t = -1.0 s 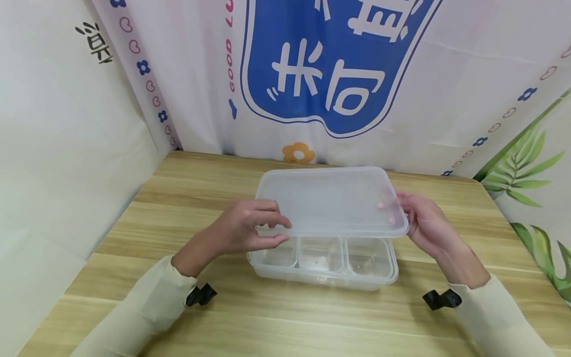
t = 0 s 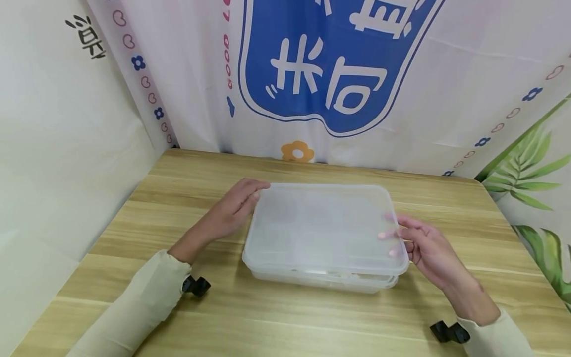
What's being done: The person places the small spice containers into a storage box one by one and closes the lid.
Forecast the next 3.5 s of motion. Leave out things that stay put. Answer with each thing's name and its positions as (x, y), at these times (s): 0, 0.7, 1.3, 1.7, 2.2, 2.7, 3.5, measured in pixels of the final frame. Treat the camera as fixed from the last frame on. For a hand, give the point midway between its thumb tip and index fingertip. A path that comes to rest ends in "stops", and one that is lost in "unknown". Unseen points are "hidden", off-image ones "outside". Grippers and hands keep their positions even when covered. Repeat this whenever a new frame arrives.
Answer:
left hand: (258, 192) (265, 206) (267, 211) (282, 217) (305, 233) stops
right hand: (382, 224) (380, 226) (379, 227) (372, 222) (335, 239) (329, 239) unknown

